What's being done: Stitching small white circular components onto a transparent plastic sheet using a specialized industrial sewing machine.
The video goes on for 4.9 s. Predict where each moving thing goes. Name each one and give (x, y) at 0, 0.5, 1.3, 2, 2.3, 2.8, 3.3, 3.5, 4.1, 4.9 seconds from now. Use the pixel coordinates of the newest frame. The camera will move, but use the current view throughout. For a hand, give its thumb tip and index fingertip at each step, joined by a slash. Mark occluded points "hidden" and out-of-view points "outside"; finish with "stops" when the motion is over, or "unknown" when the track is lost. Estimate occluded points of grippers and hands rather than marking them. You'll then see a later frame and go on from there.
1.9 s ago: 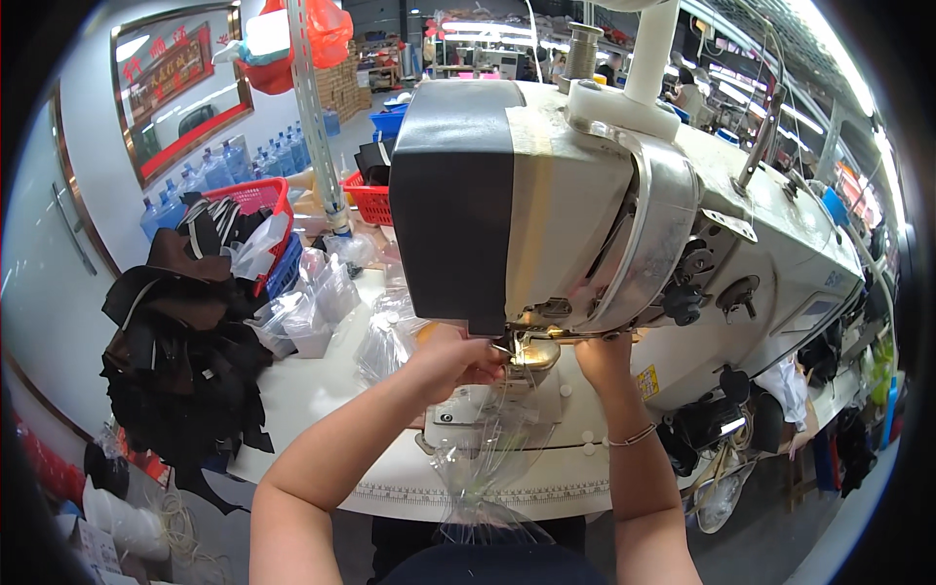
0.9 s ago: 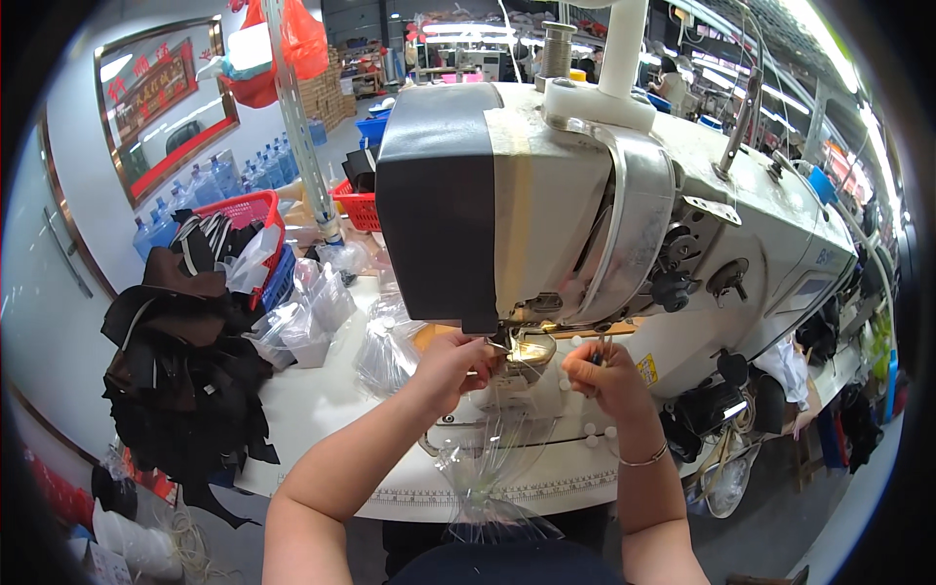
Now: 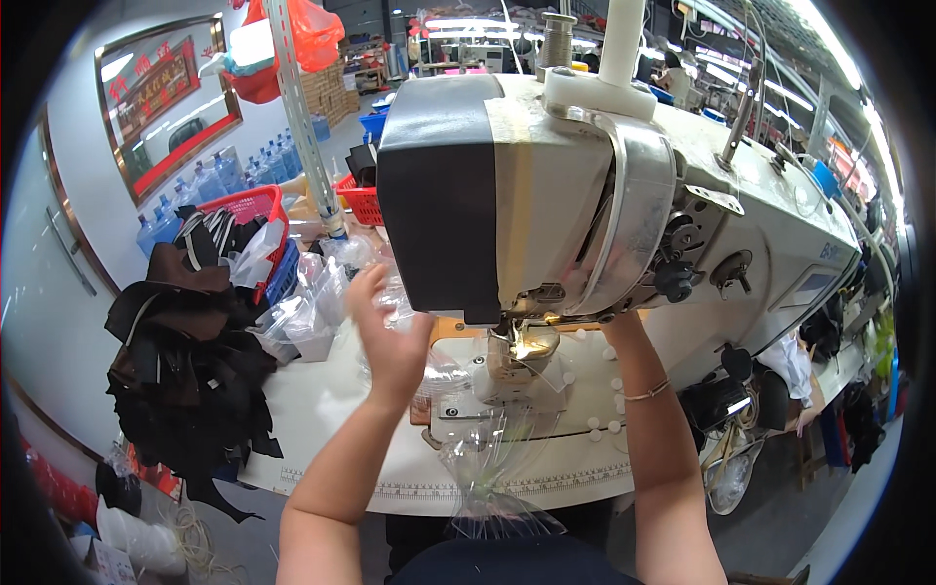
small thread snips: hidden hidden (580, 371) (538, 395) (555, 396) (587, 374) (602, 358) (601, 346) (571, 420) (602, 360)
left hand: (429, 308)/(407, 285) (527, 337)/(527, 316) (496, 341)/(502, 339) (494, 333)/(498, 343) (497, 335)/(499, 342) (491, 347)/(496, 350) (487, 334)/(488, 305) (496, 342)/(498, 309) (501, 341)/(503, 337) (495, 335)/(496, 344)
right hand: (582, 280)/(577, 263) (564, 379)/(553, 361) (574, 344)/(568, 333) (509, 397)/(501, 396) (528, 392)/(519, 393) (565, 371)/(559, 375) (577, 350)/(577, 345) (580, 332)/(581, 332) (584, 379)/(564, 388) (604, 320)/(604, 329)

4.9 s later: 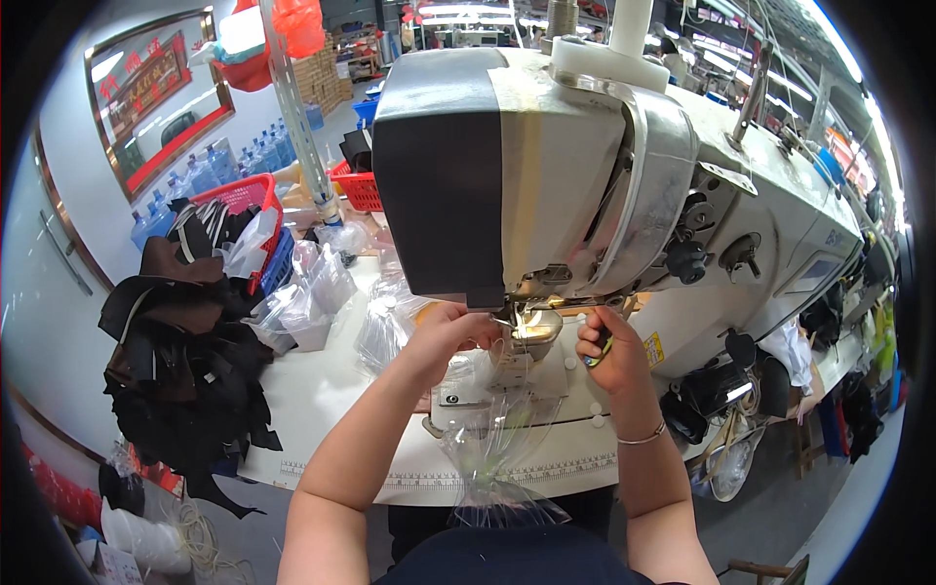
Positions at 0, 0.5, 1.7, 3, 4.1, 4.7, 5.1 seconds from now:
small thread snips: (601, 344) (589, 369) hidden hidden (475, 443) (496, 431) (595, 439)
clear plastic piece with white disc: (510, 335) (509, 334) (502, 343) (412, 432) (435, 447) (433, 445) (372, 272)
left hand: (492, 319)/(493, 328) (491, 329)/(493, 328) (492, 331)/(494, 335) (403, 449)/(408, 454) (428, 454)/(431, 471) (425, 449)/(419, 459) (383, 290)/(373, 274)
right hand: (603, 303)/(603, 312) (558, 371)/(554, 367) (588, 287)/(580, 266) (522, 484)/(524, 436) (468, 454)/(469, 436) (485, 436)/(485, 423) (587, 444)/(593, 431)

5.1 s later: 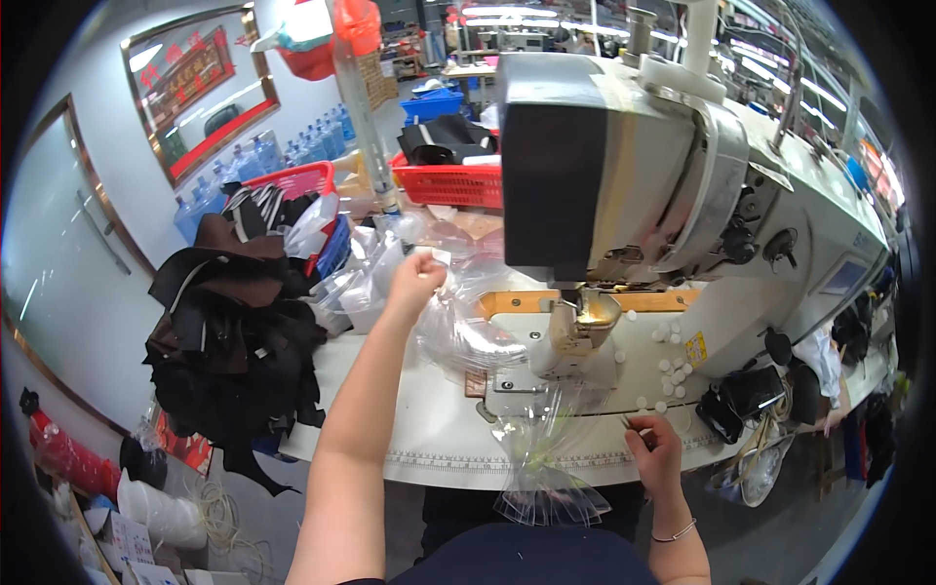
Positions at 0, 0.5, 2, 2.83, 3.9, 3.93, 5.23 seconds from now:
small thread snips: (638, 430) (647, 391) (632, 352) (641, 414) (653, 423) (654, 420) (565, 468)
clear plastic piece with white disc: (433, 259) (437, 293) stops
small white disc: hidden hidden hidden (619, 393) (603, 413) (602, 413) hidden
left hand: (443, 277)/(433, 262) (513, 370)/(515, 350) (605, 389)/(604, 379) (615, 396)/(612, 390) (598, 415)/(600, 400) (586, 416)/(589, 399) (519, 394)/(510, 375)
right hand: (629, 435)/(636, 421) (642, 398)/(645, 389) (617, 366)/(624, 362) (625, 404)/(623, 392) (628, 418)/(629, 407) (629, 414)/(630, 405) (550, 481)/(550, 483)

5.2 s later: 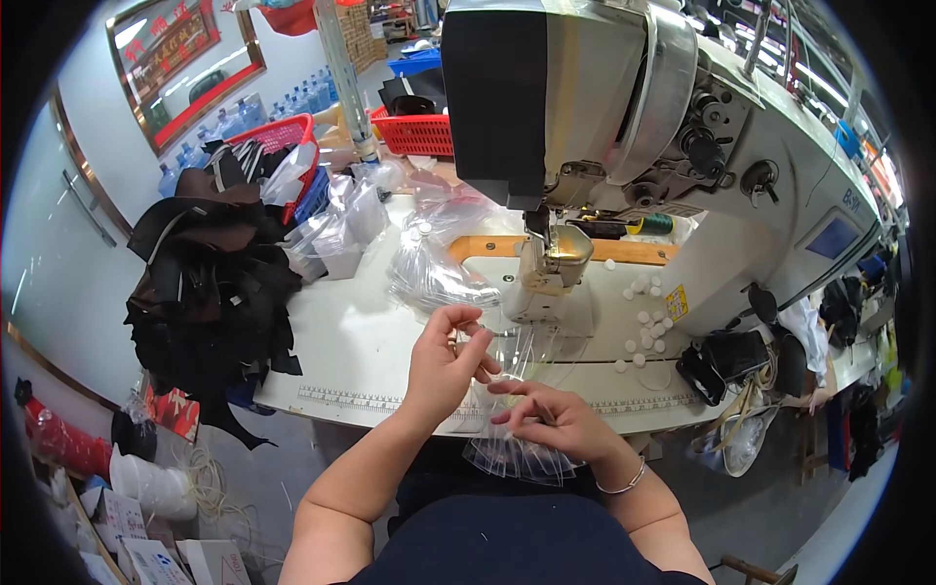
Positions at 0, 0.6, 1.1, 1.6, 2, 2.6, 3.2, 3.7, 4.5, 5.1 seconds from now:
small thread snips: (535, 418) (561, 378) (549, 377) (545, 383) (543, 383) (537, 385) (536, 382) (535, 382) (584, 339) (578, 273)
small white disc: hidden (500, 388) (505, 386) (506, 387) (503, 388) (499, 392) (498, 389) (496, 392) (521, 346) (528, 283)
clear plastic piece: (497, 395) (510, 391) (506, 392) (507, 393) (505, 393) (502, 396) (500, 393) (499, 395) (529, 351) (532, 295)
left hand: (487, 336)/(479, 317) (485, 392)/(498, 377) (500, 394)/(496, 384) (496, 393)/(496, 386) (492, 392)/(494, 386) (493, 393)/(489, 389) (488, 391)/(491, 386) (487, 391)/(486, 389) (513, 342)/(511, 344) (520, 279)/(521, 282)
right hand: (519, 431)/(520, 433) (533, 381)/(534, 375) (515, 389)/(514, 385) (516, 398)/(511, 383) (515, 397)/(509, 385) (510, 403)/(509, 395) (508, 399)/(509, 396) (509, 407)/(506, 395) (569, 319)/(567, 296) (603, 269)/(590, 253)

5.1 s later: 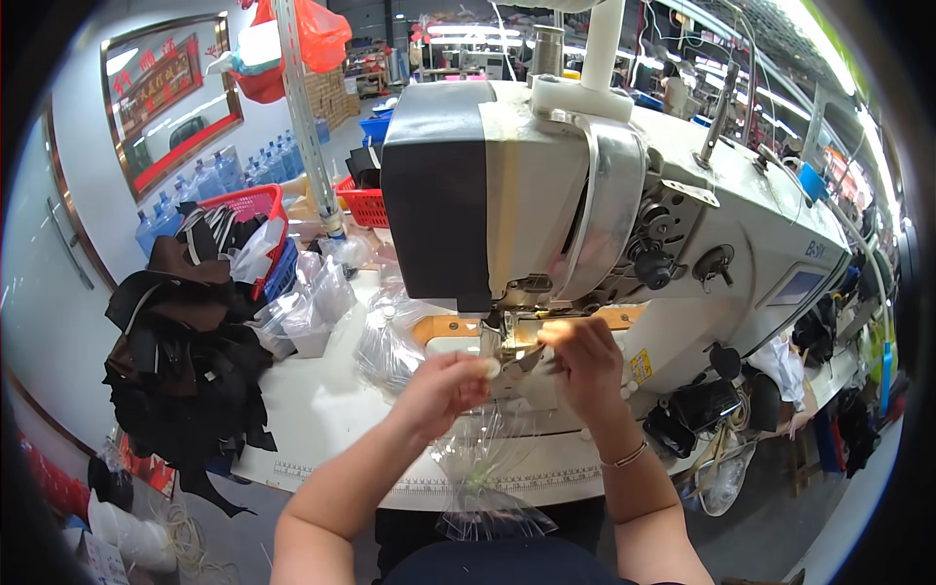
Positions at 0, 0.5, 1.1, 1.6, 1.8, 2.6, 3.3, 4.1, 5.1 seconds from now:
small thread snips: (538, 355) (565, 338) (566, 340) (565, 339) (564, 335) (576, 363) (570, 371) (564, 381) (549, 380)
small white disc: (490, 367) (502, 342) (502, 346) (500, 345) (502, 344) hidden hidden hidden hidden
clear plastic piece: (494, 379) (504, 353) stops
left hand: (482, 365)/(484, 365) (489, 335)/(492, 332) (487, 340)/(489, 330) (486, 338)/(491, 335) (487, 336)/(490, 335) (490, 338)/(490, 339) (489, 342)/(490, 344) (493, 402)/(482, 421) (490, 342)/(496, 331)
right hand: (563, 349)/(550, 337) (572, 331)/(566, 321) (567, 333)/(567, 328) (567, 330)/(560, 318) (567, 322)/(561, 300) (550, 367)/(555, 375) (561, 333)/(572, 322) (562, 356)/(551, 342) (554, 360)/(530, 340)

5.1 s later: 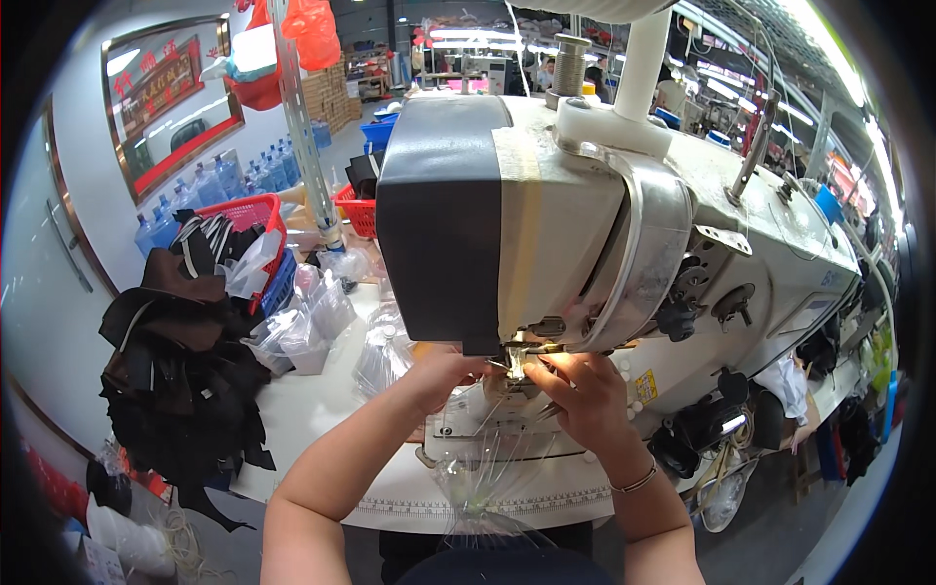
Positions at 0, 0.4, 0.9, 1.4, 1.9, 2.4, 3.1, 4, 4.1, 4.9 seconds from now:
small thread snips: (553, 408) (551, 392) (558, 415) (589, 391) (591, 388) (583, 395) (604, 365) (576, 415) (591, 399) (606, 368)
left hand: (492, 367)/(499, 355) (494, 370)/(504, 365) (491, 365)/(492, 371) (499, 367)/(489, 388) (501, 364)/(498, 339) (492, 361)/(488, 364) (488, 371)/(485, 372) stops
right hand: (558, 387)/(535, 368) (561, 376)/(540, 359) (528, 417)/(529, 426) (572, 370)/(574, 389) (571, 362)/(582, 377) (561, 398)/(562, 406) (588, 337)/(590, 342) (547, 418)/(545, 419) (565, 405)/(561, 408) (588, 349)/(591, 347)

